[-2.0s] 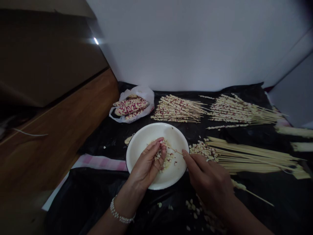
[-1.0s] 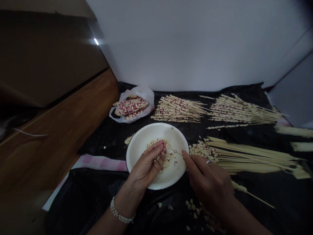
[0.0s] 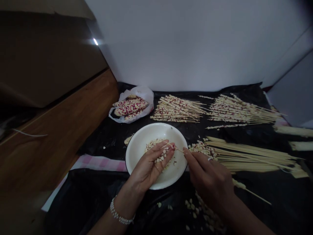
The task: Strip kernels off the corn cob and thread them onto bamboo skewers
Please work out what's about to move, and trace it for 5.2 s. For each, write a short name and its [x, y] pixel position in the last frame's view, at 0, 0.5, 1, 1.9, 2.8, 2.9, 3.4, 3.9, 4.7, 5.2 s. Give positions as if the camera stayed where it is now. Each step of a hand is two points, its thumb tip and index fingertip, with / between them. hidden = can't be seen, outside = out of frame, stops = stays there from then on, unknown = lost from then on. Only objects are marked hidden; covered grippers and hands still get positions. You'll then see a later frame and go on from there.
left hand: [164, 151]/[165, 141] [160, 144]/[164, 140] [163, 147]/[163, 140] [160, 144]/[162, 140] [160, 145]/[163, 140] [160, 144]/[164, 140] [162, 144]/[165, 141] [166, 144]/[168, 143] [165, 145]/[164, 144] [168, 147]/[170, 145]

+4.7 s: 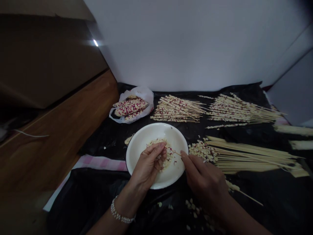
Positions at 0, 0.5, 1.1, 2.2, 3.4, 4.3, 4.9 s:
left hand: [164, 145]/[164, 144] [167, 146]/[169, 145] [165, 156]/[167, 142] [159, 145]/[161, 140] [160, 143]/[159, 141] [160, 145]/[159, 141] [163, 146]/[163, 143]

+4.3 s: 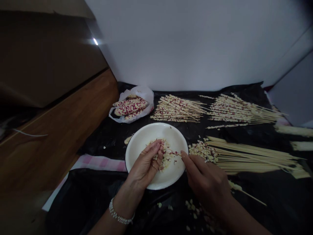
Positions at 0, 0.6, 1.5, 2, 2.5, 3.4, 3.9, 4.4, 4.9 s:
handful of corn kernels: [156, 156] [158, 158] [163, 153] [163, 153] [158, 154] [158, 155] stops
left hand: [160, 146]/[158, 141] [163, 147]/[163, 143] [161, 146]/[165, 140] [164, 149]/[165, 141] [159, 144]/[160, 141] [159, 145]/[159, 141] [160, 145]/[159, 141] [162, 145]/[162, 142] [163, 146]/[165, 144]

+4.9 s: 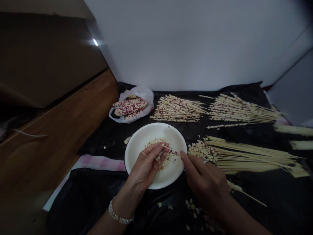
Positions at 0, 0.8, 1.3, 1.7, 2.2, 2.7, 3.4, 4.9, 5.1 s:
bamboo skewer with corn kernels: [177, 154] [178, 152] [178, 153] [177, 153] [178, 153] [178, 153] [178, 154] [179, 155] [191, 153]
handful of corn kernels: [158, 156] [162, 152] [160, 152] [161, 153] [161, 153] [160, 153] [160, 155] [159, 153] [146, 147]
left hand: [163, 145]/[165, 143] [162, 147]/[164, 139] [158, 145]/[163, 140] [162, 145]/[163, 139] [164, 147]/[164, 139] [162, 146]/[162, 140] [164, 146]/[163, 141] [160, 144]/[160, 141] [146, 138]/[146, 133]
right hand: [191, 163]/[181, 154] [190, 161]/[182, 152] [190, 161]/[182, 152] [190, 161]/[181, 153] [191, 162]/[181, 153] [191, 162]/[181, 153] [192, 162]/[182, 153] [187, 161]/[182, 147] [195, 156]/[194, 143]

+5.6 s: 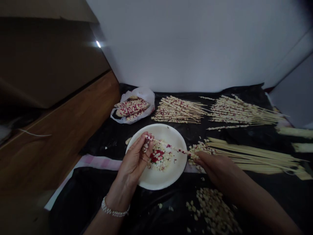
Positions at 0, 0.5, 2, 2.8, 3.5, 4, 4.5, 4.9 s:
bamboo skewer with corn kernels: [191, 153] [192, 148] [179, 153] [177, 152] stops
handful of corn kernels: [146, 146] [151, 144] [161, 152] [159, 154] [159, 156] [162, 154] [159, 154] [158, 153]
left hand: [144, 138]/[145, 133] [150, 135]/[150, 132] [161, 146]/[164, 141] [162, 145]/[164, 140] [165, 149]/[164, 144] [164, 146]/[166, 141] [160, 145]/[162, 140] [160, 145]/[161, 141]
right hand: [196, 160]/[199, 167] [201, 155]/[196, 151] [195, 161]/[182, 148] [197, 163]/[180, 149] [197, 165]/[180, 151] [199, 163]/[182, 147] [197, 164]/[181, 150] [196, 164]/[180, 150]

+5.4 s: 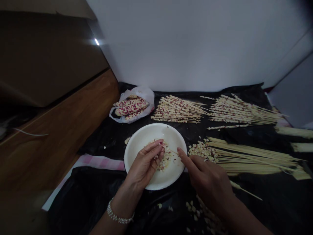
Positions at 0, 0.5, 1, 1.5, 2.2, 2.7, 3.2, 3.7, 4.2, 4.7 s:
handful of corn kernels: [157, 156] [156, 156] [158, 157] [162, 156] [160, 151] [162, 151] [161, 153] [160, 154] [161, 153] [162, 156]
left hand: [163, 147]/[161, 141] [160, 145]/[160, 141] [163, 146]/[163, 144] [164, 146]/[167, 144] [159, 145]/[164, 140] [162, 147]/[162, 141] [163, 148]/[163, 141] [162, 145]/[163, 141] [164, 147]/[163, 143] [165, 147]/[166, 146]

